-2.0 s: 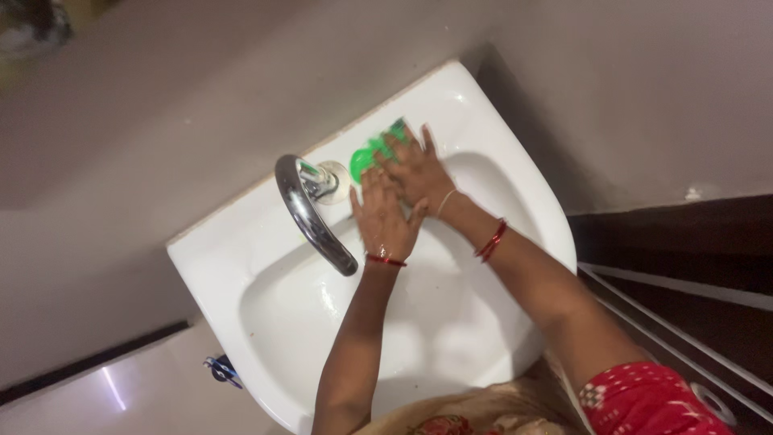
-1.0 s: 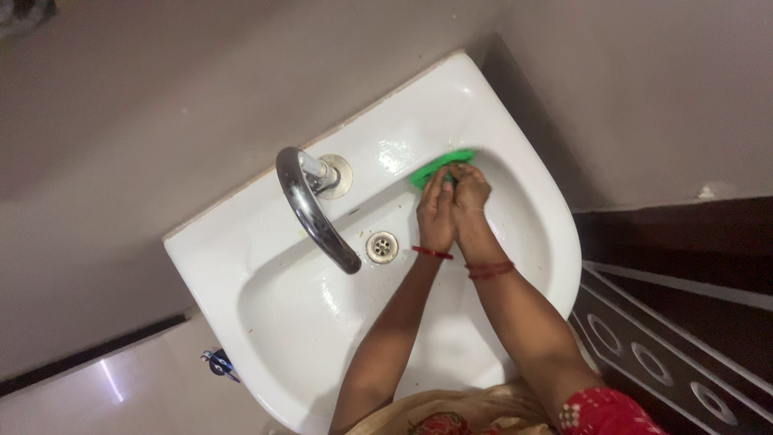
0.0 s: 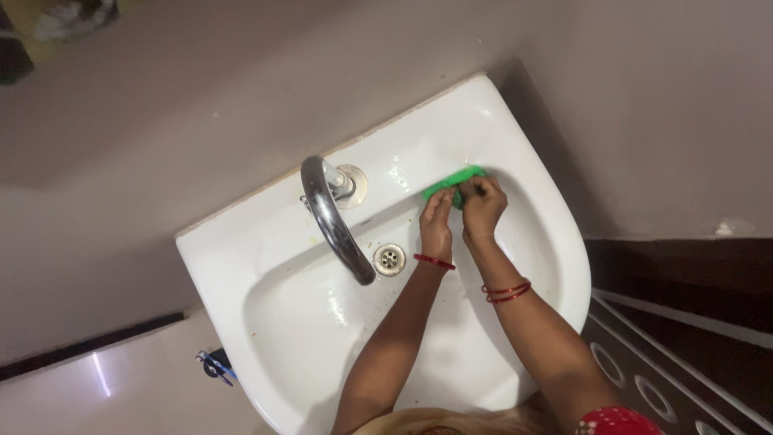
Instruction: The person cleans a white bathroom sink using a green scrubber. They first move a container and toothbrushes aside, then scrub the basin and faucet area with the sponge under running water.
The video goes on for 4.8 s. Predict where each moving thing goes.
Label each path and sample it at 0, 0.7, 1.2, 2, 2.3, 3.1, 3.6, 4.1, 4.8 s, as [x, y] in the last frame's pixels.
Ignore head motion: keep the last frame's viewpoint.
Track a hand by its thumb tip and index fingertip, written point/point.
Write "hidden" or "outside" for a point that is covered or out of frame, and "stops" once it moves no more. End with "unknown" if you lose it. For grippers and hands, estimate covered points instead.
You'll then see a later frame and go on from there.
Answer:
green mesh scrubber: [455, 185] [455, 183] [432, 210] [468, 217] [459, 193] [459, 191] [477, 177] [470, 152] [473, 159]
left hand: [446, 200]/[454, 192] [445, 199]/[454, 196] [435, 240]/[435, 208] [459, 220]/[456, 206] [459, 202]/[454, 192] [452, 200]/[454, 192] [471, 190]/[469, 174] [461, 180]/[459, 158] [460, 177]/[462, 165]
right hand: [466, 190]/[462, 190] [465, 189]/[462, 191] [460, 214]/[450, 214] [474, 210]/[467, 205] [467, 188]/[473, 191] [471, 179]/[474, 179] [475, 149]/[477, 147] stops

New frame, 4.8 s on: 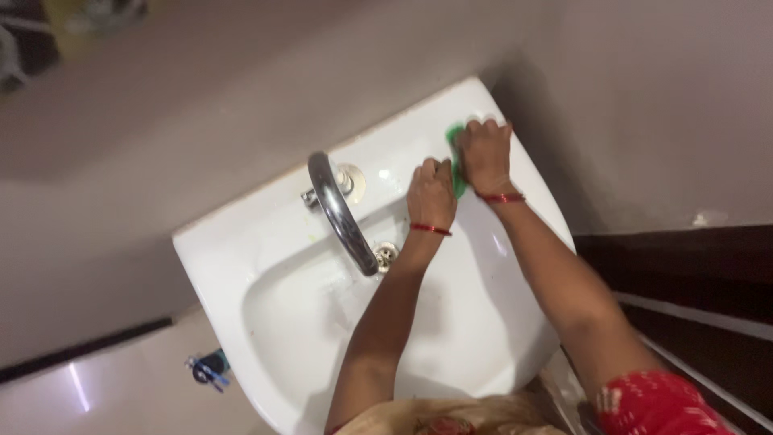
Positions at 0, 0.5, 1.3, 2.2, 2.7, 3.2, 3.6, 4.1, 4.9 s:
green mesh scrubber: [459, 157] [455, 149] [456, 211] [443, 144] [402, 156] [298, 216] [282, 199] [216, 229] [362, 191]
left hand: [446, 174]/[448, 162] [443, 169]/[443, 165] [449, 208]/[449, 199] [402, 239]/[393, 209] [393, 230]/[382, 203] [303, 261]/[276, 241] [254, 255]/[231, 240] [220, 258]/[196, 246] [393, 240]/[353, 203]
right hand: [462, 146]/[461, 146] [455, 146]/[452, 139] [459, 209]/[461, 186] [433, 174]/[432, 152] [397, 191]/[391, 174] [303, 251]/[290, 231] [273, 244]/[279, 202] [225, 266]/[206, 240] [370, 207]/[358, 198]

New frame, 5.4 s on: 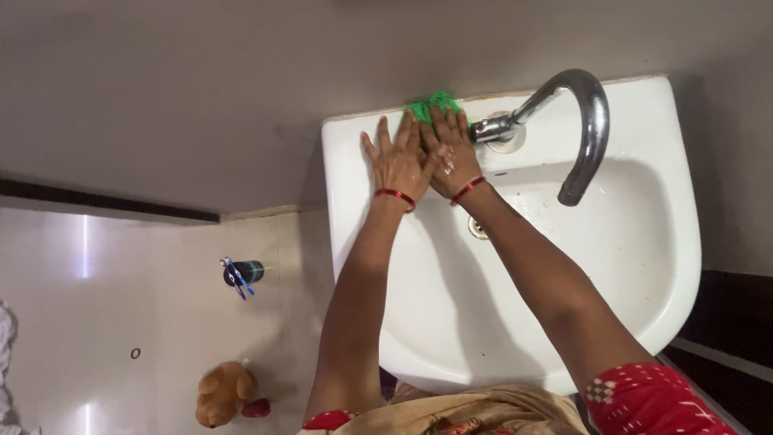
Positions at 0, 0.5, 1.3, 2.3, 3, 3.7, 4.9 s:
green mesh scrubber: [434, 112] [437, 107] [445, 135] [476, 151] [520, 158] [534, 160] [587, 86]
left hand: [446, 149]/[415, 119] [447, 147]/[415, 116] [457, 184]/[421, 142] [493, 210]/[459, 173] [541, 226]/[504, 164] [552, 204]/[520, 168] [580, 97]/[582, 64]
right hand: [419, 154]/[422, 118] [419, 152]/[426, 109] [423, 189]/[430, 139] [465, 185]/[460, 160] [513, 182]/[509, 168] [536, 182]/[536, 164] [567, 93]/[585, 57]

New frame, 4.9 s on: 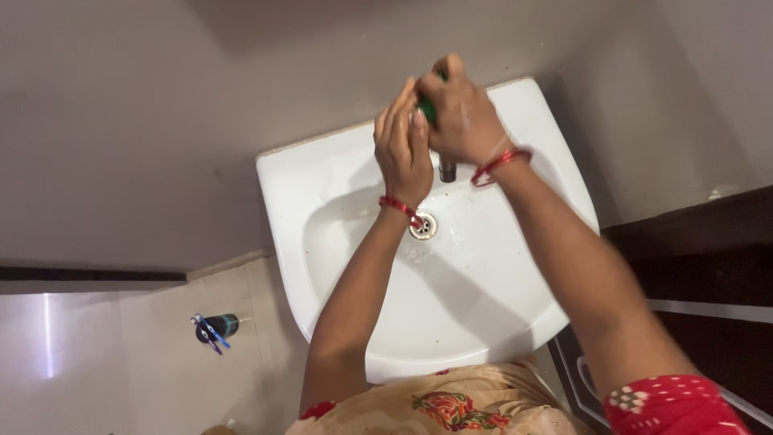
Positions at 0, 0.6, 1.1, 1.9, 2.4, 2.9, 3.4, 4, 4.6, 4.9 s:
green mesh scrubber: [430, 106] [429, 110] [438, 113] [457, 158] [455, 194] [420, 131] [414, 110] [430, 112] [422, 100] [413, 113]
left hand: [419, 114]/[420, 91] [394, 72]/[398, 63] [428, 124]/[421, 100] [431, 175]/[417, 166] [433, 204]/[428, 188] [415, 155]/[402, 119] [407, 127]/[404, 93] [416, 133]/[420, 103] [403, 118]/[404, 80] [394, 124]/[397, 89]
right hand: [416, 114]/[422, 86] [406, 87]/[409, 92] [424, 117]/[443, 69] [456, 168]/[501, 137] [454, 213]/[462, 174] [432, 138]/[450, 112] [431, 109]/[437, 95] [457, 113]/[458, 104] [445, 98]/[443, 82] [416, 136]/[423, 106]

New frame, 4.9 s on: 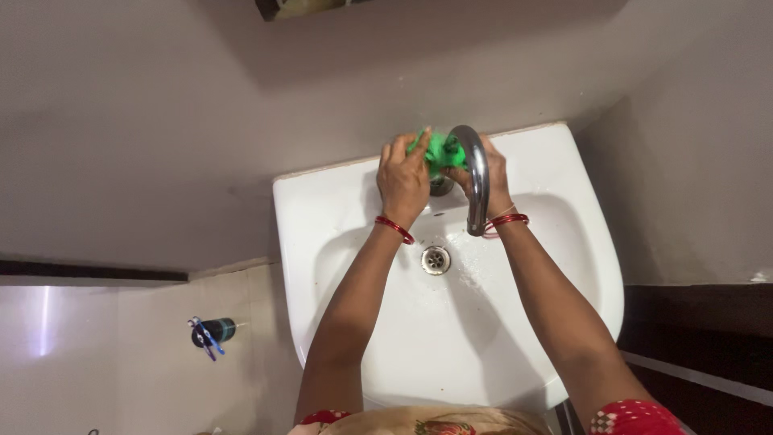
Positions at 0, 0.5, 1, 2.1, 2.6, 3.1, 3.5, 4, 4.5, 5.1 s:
green mesh scrubber: [441, 151] [453, 136] [457, 140] [457, 241] [449, 244] [423, 176] [415, 165] [443, 202] [433, 183] [444, 168]
left hand: [420, 159]/[429, 127] [429, 148]/[440, 119] [434, 148]/[448, 121] [435, 246]/[432, 230] [432, 257]/[429, 252] [404, 186]/[397, 169] [405, 179]/[409, 169] [400, 182]/[397, 150] [404, 177]/[403, 153] [404, 183]/[402, 153]
right hand: [440, 173]/[452, 145] [464, 153]/[471, 125] [468, 152]/[465, 130] [477, 241]/[483, 220] [442, 248]/[458, 228] [430, 186]/[426, 158] [421, 184]/[418, 162] [453, 205]/[452, 196] [448, 177]/[450, 170] [452, 159]/[452, 147]

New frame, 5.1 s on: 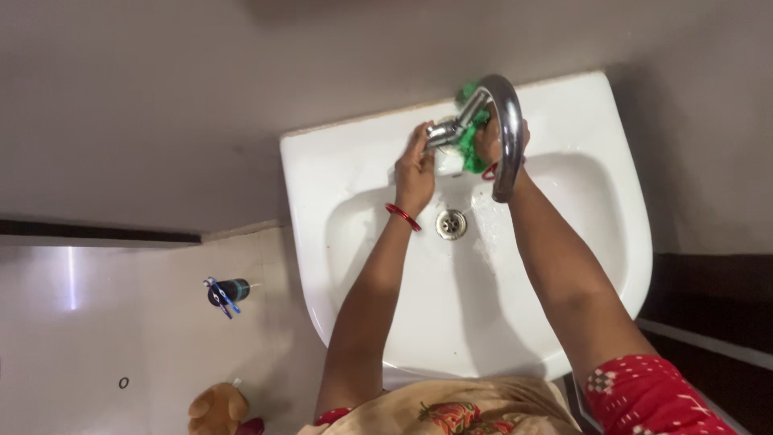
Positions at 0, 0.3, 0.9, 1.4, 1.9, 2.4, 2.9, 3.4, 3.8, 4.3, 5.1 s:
green mesh scrubber: [472, 132] [463, 157] [453, 248] [464, 287] [491, 253] [427, 304] [490, 297] [465, 305] [479, 321] [374, 329] [392, 321]
left hand: [431, 151]/[429, 117] [431, 147]/[430, 114] [469, 251]/[458, 227] [458, 279]/[462, 259] [453, 285]/[449, 264] [411, 319]/[427, 299] [473, 294]/[480, 290] [444, 291]/[448, 283] [453, 316]/[471, 312] [353, 339]/[366, 326] [377, 350]/[371, 306]
right hand: [481, 122]/[482, 108] [450, 163]/[455, 148] [465, 244]/[459, 235] [462, 260]/[467, 256] [500, 287]/[486, 269] [437, 335]/[419, 319] [505, 306]/[501, 294] [472, 307]/[472, 297] [490, 327]/[479, 311] [375, 345]/[361, 332] [366, 360]/[373, 299]

